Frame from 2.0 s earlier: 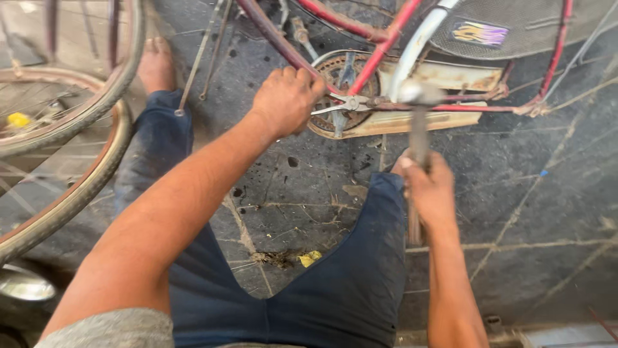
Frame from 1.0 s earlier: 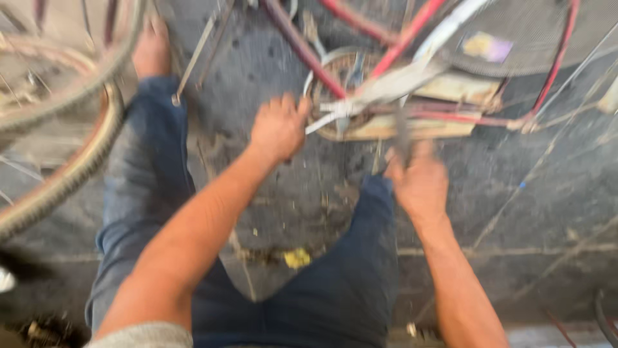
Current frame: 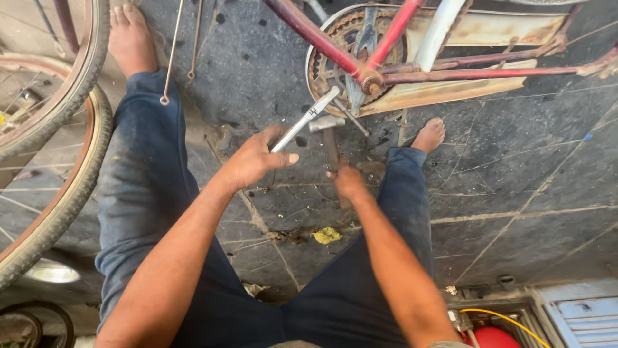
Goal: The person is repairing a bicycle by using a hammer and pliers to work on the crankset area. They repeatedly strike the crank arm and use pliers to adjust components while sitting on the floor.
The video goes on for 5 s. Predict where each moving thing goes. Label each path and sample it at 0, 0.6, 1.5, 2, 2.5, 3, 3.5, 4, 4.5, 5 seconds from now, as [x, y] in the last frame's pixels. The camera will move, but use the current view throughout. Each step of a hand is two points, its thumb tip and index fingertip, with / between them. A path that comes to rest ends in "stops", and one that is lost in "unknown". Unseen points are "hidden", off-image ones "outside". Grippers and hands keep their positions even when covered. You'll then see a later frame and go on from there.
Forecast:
hammer with wooden handle: [334, 155] [338, 151] [343, 146] [370, 189] [450, 204] [417, 142] [393, 147] [428, 173] [417, 174] [425, 171]
silver pliers: [305, 119] [309, 132] [332, 78] [340, 78] [345, 86] [339, 104] [331, 96] [317, 100] [329, 97] [328, 109]
thin metal rod: [351, 118] [347, 141] hidden hidden hidden hidden hidden hidden hidden hidden
short rusty metal punch: hidden hidden [371, 48] [377, 56] [389, 81] [374, 80] [360, 79] [346, 78] [362, 79] [362, 97]
left hand: [295, 162]/[288, 135] [290, 167]/[293, 132] [306, 112]/[302, 69] [305, 108]/[307, 62] [300, 88]/[321, 57] [299, 86]/[326, 59] [299, 84]/[317, 65] [292, 132]/[284, 95] [299, 125]/[295, 88] [296, 127]/[297, 95]
right hand: [330, 175]/[341, 166] [346, 135]/[342, 140] [346, 170]/[357, 157] [361, 217]/[369, 199] [419, 216]/[426, 203] [403, 172]/[424, 151] [389, 167]/[412, 142] [409, 183]/[413, 173] [399, 189]/[406, 181] [406, 185]/[413, 175]

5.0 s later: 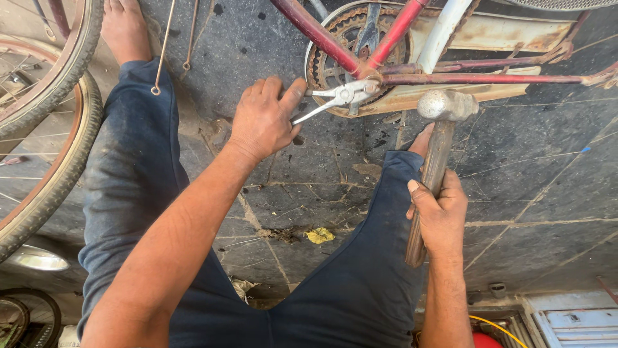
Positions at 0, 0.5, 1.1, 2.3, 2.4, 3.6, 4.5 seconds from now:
hammer with wooden handle: [434, 169] [414, 125] [478, 100] [478, 174] [426, 194] [365, 194] [346, 152]
silver pliers: [334, 99] [333, 92] [333, 88] [310, 100] [321, 86] [390, 94] [392, 84]
short rusty metal punch: [371, 87] [372, 82] [373, 76] [345, 80] [350, 83] [412, 112] hidden
left hand: [299, 117]/[302, 82] [296, 101]/[310, 68] [296, 114]/[305, 74] [288, 130]/[284, 81] [298, 121]/[294, 69] [360, 72]/[396, 56] [397, 60]/[408, 40]
right hand: [413, 183]/[421, 173] [411, 155]/[438, 129] [455, 135]/[479, 121] [453, 177]/[446, 172] [418, 200]/[409, 195] [368, 195]/[364, 196] [355, 161]/[352, 165]

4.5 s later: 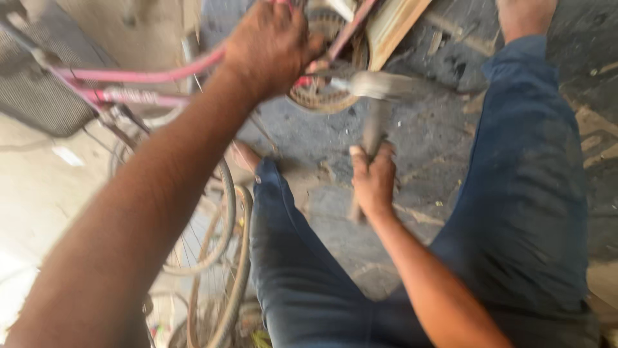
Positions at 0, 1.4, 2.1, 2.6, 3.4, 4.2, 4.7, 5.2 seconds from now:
hammer with wooden handle: [373, 135] [400, 139] stops
silver pliers: [328, 70] [295, 153] [279, 156] [278, 167] [280, 162] [282, 162] stops
translucent plastic bottle: hidden hidden hidden outside [215, 168] [224, 168] [217, 159] [220, 160]
short rusty metal punch: hidden hidden [272, 125] [275, 137] [277, 133] [278, 132] stops
left hand: [306, 58]/[301, 37] [303, 173]/[297, 166] [281, 196]/[276, 174] [279, 197]/[274, 180] [286, 184]/[275, 172] stops
right hand: [357, 149]/[370, 148] [383, 50]/[383, 39] outside outside [365, 198]/[380, 178] [363, 185]/[378, 171] [365, 177]/[380, 164] [362, 181]/[378, 165]

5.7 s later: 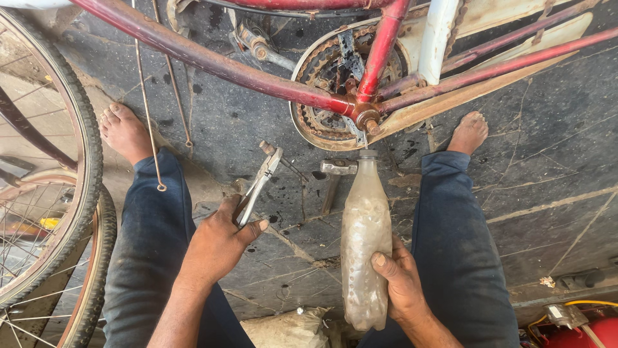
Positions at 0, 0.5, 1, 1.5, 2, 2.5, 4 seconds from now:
hammer with wooden handle: [331, 186] [331, 186] [331, 186] [331, 186] [331, 186] [337, 178] [400, 270]
silver pliers: [258, 187] [259, 186] [260, 186] [259, 183] [259, 181] [271, 181] [323, 119]
translucent plastic bottle: [366, 242] [374, 237] [376, 220] [366, 168] stops
short rusty metal punch: [267, 148] [269, 147] [270, 147] [269, 145] [269, 143] [283, 143] [365, 91]
left hand: [266, 223]/[235, 198] [267, 222]/[236, 198] [268, 222]/[236, 196] [267, 222]/[238, 196] [265, 217]/[237, 191] [270, 227]/[244, 186] [301, 165]/[284, 110]
right hand: [377, 258]/[369, 233] [389, 247]/[381, 228] [392, 214]/[382, 215] [379, 207]/[389, 199] [345, 215]/[355, 210] [321, 170]/[329, 175] [377, 218]/[377, 221]

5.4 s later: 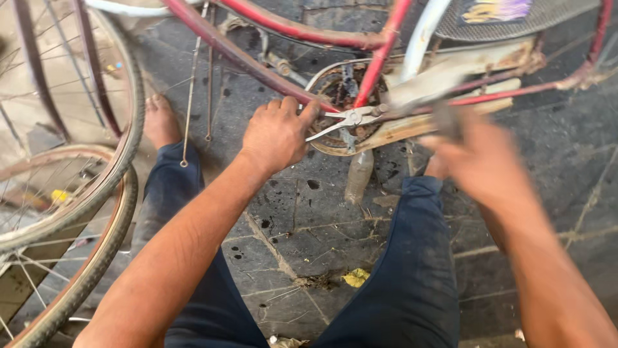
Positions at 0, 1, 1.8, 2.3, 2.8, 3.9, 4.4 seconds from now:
hammer with wooden handle: [454, 130] [538, 132] [453, 192] [433, 207] [434, 197] [399, 158] [393, 144]
silver pliers: [342, 121] [337, 118] [321, 123] [331, 127] [342, 125] [330, 128] [330, 115]
short rusty metal punch: [380, 109] hidden [347, 97] [362, 109] [381, 119] hidden hidden
left hand: [300, 136]/[315, 101] [305, 140]/[308, 103] [302, 157]/[294, 123] [304, 158]/[303, 118] [302, 135]/[318, 102] [295, 126]/[314, 102] [285, 122]/[305, 95]
right hand: [432, 143]/[448, 123] [486, 119]/[491, 114] [456, 169]/[453, 164] [430, 189]/[429, 183] [431, 180]/[435, 175] [411, 165]/[426, 156] [401, 157]/[408, 145]

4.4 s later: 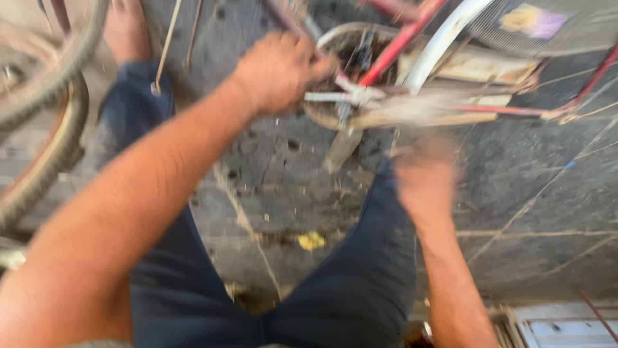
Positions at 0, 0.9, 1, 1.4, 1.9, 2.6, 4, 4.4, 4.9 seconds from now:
hammer with wooden handle: [415, 145] [386, 224] [386, 223] [402, 217] [396, 215] [395, 220] [378, 224] [383, 223] [397, 216]
silver pliers: [343, 94] [320, 108] [320, 110] [320, 111] [307, 122] [317, 121] [411, 123] [404, 128] [406, 137]
short rusty metal punch: hidden [349, 86] [349, 88] [348, 92] [342, 102] [343, 107] [436, 132] [424, 140] [413, 162]
left hand: [293, 90]/[322, 65] [296, 144]/[289, 102] [295, 144]/[289, 103] [291, 145]/[288, 104] [287, 149]/[281, 113] [294, 149]/[287, 110] [364, 134]/[409, 97] [366, 127]/[413, 101] [413, 102]/[420, 105]
right hand: [408, 157]/[416, 146] [383, 202]/[382, 195] [382, 201]/[380, 193] [399, 196]/[399, 188] [392, 198]/[394, 188] [389, 200]/[390, 191] [382, 204]/[376, 205] [388, 204]/[382, 205] [395, 207]/[399, 203]

